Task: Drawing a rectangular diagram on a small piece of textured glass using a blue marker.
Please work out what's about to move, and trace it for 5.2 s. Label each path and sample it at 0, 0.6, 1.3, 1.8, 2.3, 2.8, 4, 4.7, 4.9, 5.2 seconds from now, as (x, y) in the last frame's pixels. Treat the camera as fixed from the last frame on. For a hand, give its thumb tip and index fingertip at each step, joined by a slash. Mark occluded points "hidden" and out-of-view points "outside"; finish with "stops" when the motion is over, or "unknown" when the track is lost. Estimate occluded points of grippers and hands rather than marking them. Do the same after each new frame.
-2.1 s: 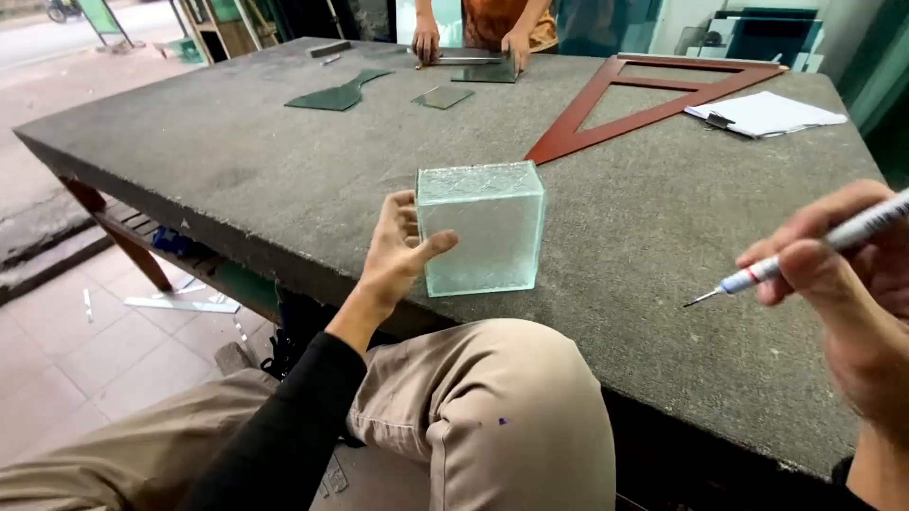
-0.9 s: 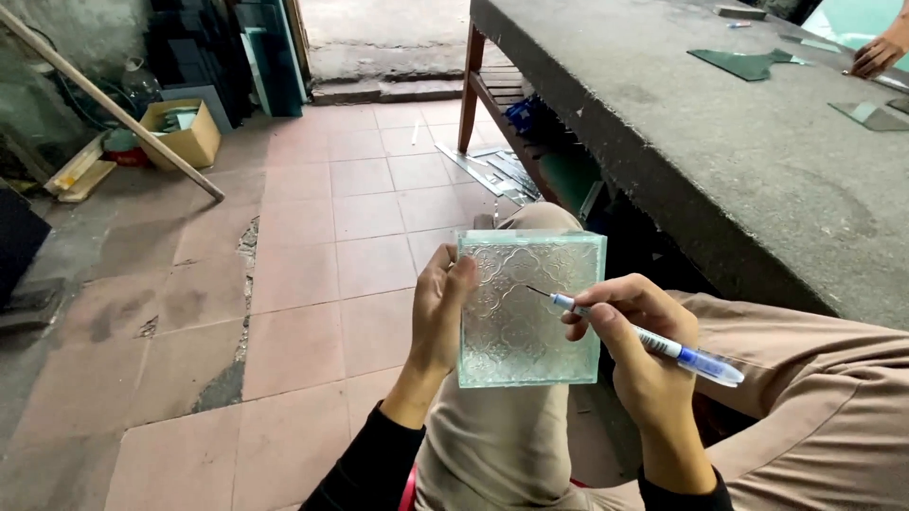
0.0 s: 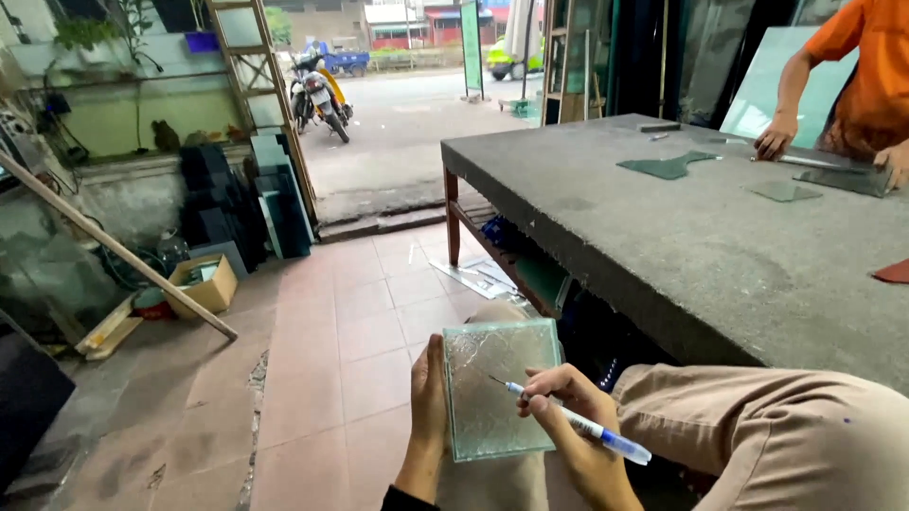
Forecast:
blue and white marker: (574, 419) (553, 438) (544, 440) (541, 444) (551, 448) (537, 460) (561, 449) (572, 463) (559, 472) (543, 484)
left hand: (436, 339)/(464, 350) (433, 351)/(461, 353) (431, 354)/(457, 360) (428, 355)/(455, 360) (429, 355)/(453, 363) (430, 361)/(444, 383) (422, 362)/(439, 383) (421, 363)/(441, 376) (421, 363)/(432, 388) (419, 366)/(432, 386)
right hand: (533, 392)/(527, 397) (505, 417)/(506, 413) (498, 416)/(504, 426) (490, 422)/(503, 433) (508, 427)/(512, 419) (506, 434)/(505, 437) (531, 424)/(527, 423) (534, 434)/(536, 444) (523, 440)/(522, 448) (510, 455)/(510, 459)

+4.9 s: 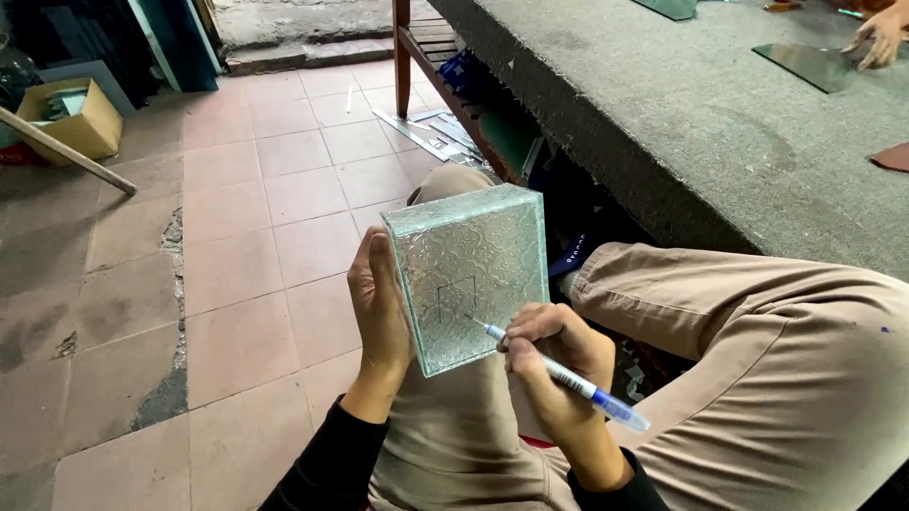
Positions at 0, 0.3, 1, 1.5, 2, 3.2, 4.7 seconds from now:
blue and white marker: (561, 375) (538, 387) (550, 378) (560, 375) (544, 367) (563, 361) (568, 353)
left hand: (378, 237)/(393, 267) (374, 240)/(392, 264) (372, 242)/(399, 249) (372, 243)/(395, 250) (384, 252)/(409, 261) (377, 254)/(397, 251) (373, 258)/(385, 237)
right hand: (516, 337)/(514, 346) (498, 353)/(496, 358) (511, 344)/(513, 353) (519, 340)/(518, 345) (504, 339)/(502, 335) (527, 331)/(522, 325) (533, 322)/(532, 318)

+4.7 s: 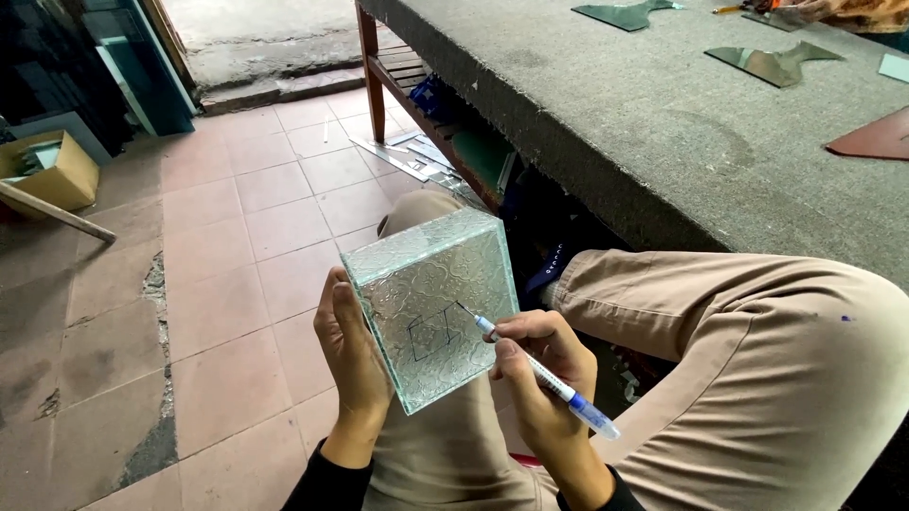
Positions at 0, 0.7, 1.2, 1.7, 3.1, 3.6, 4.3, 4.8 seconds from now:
textured glass box: (433, 307) (432, 306) (435, 309) (432, 308) (430, 297) (458, 297) (459, 306) (456, 306)
blue and white marker: (540, 369) (553, 391) (511, 390) (540, 373) hidden (592, 307) (544, 305) (538, 310)
left hand: (341, 291)/(354, 268) (341, 291)/(352, 284) (344, 292)/(366, 297) (341, 298)/(336, 268) (336, 280)/(330, 263) (366, 238)/(409, 239) (368, 250)/(413, 232) (365, 247)/(412, 231)
right hand: (503, 341)/(501, 337) (510, 355)/(509, 365) (471, 359)/(469, 360) (504, 339)/(502, 341) unknown

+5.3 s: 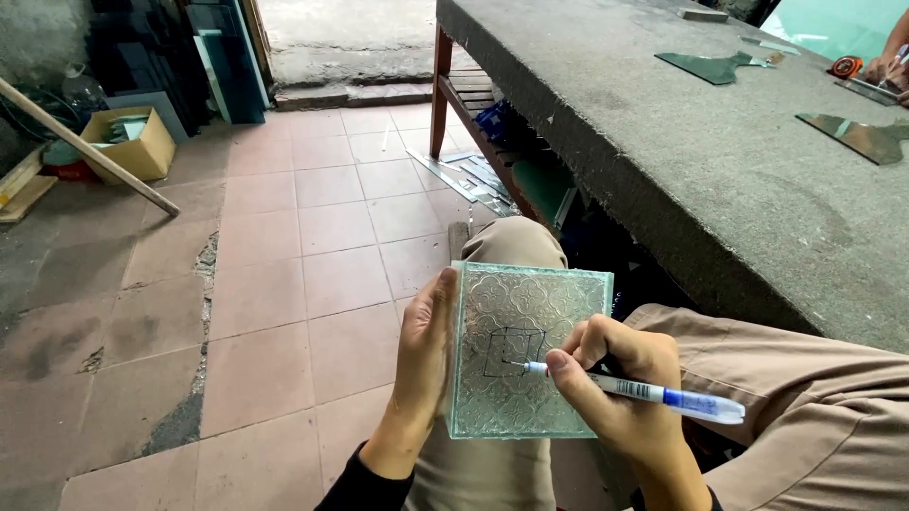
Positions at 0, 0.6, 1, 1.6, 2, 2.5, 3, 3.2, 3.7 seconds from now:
textured glass box: (530, 351) (522, 348) (512, 346) stops
blue and white marker: (625, 387) (643, 407) (600, 457) (598, 466) (585, 465) (588, 466) (601, 463) stops
left hand: (446, 280)/(482, 263) (430, 286)/(461, 284) (408, 308)/(446, 293) (408, 310)/(442, 292) (407, 308)/(447, 291) (408, 309)/(445, 293) (407, 309)/(444, 290) (403, 318)/(430, 300) (403, 318)/(428, 298)
right hand: (548, 354)/(597, 382) (568, 367)/(604, 404) (549, 401)/(574, 440) (546, 405)/(569, 445) (534, 410)/(563, 448) (539, 409)/(566, 447) (555, 405)/(574, 445) (565, 405)/(578, 445) (554, 406)/(571, 447)

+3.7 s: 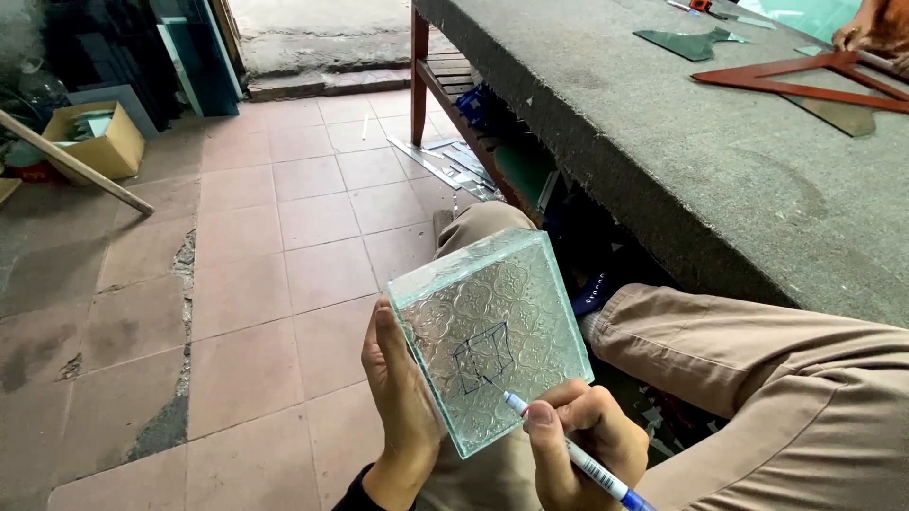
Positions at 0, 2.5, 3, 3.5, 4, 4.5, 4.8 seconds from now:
textured glass box: (490, 339) (479, 335) (479, 307) (493, 335) (493, 350) (500, 350) (501, 356)
blue and white marker: (582, 460) outside (378, 474) (564, 402) (710, 345) (608, 381) (609, 390)
left hand: (381, 316)/(408, 294) (379, 307)/(393, 286) (375, 290)/(385, 296) (394, 295)/(427, 297) (395, 283)/(437, 275) (402, 287)/(435, 275) (404, 291)/(446, 275)
right hand: (537, 399)/(556, 440) (708, 447)/(739, 423) (438, 271)/(331, 269) unknown

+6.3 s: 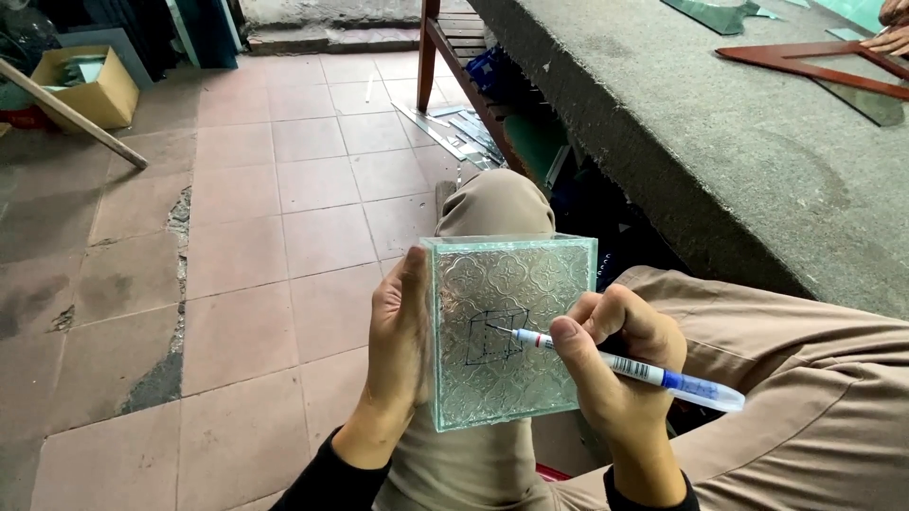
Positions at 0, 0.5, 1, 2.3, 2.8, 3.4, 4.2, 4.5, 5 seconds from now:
textured glass box: (511, 331) (511, 331) (511, 331) (502, 327) (503, 328) (503, 328) (485, 323) stops
blue and white marker: (619, 365) (618, 363) (620, 367) (617, 433) (608, 435) (598, 443) (572, 458) (568, 459) (564, 463)
left hand: (417, 253)/(462, 242) (416, 257)/(458, 235) (417, 254)/(462, 243) (396, 276)/(434, 249) (397, 278)/(439, 255) (399, 278)/(439, 256) (365, 304)/(402, 279) stops
right hand: (557, 318)/(601, 356) (555, 317)/(600, 355) (556, 320)/(601, 358) (570, 377)/(602, 419) (563, 377)/(593, 420) (554, 388)/(584, 430) (544, 413)/(562, 443) (539, 415)/(556, 446) (526, 413)/(550, 448)

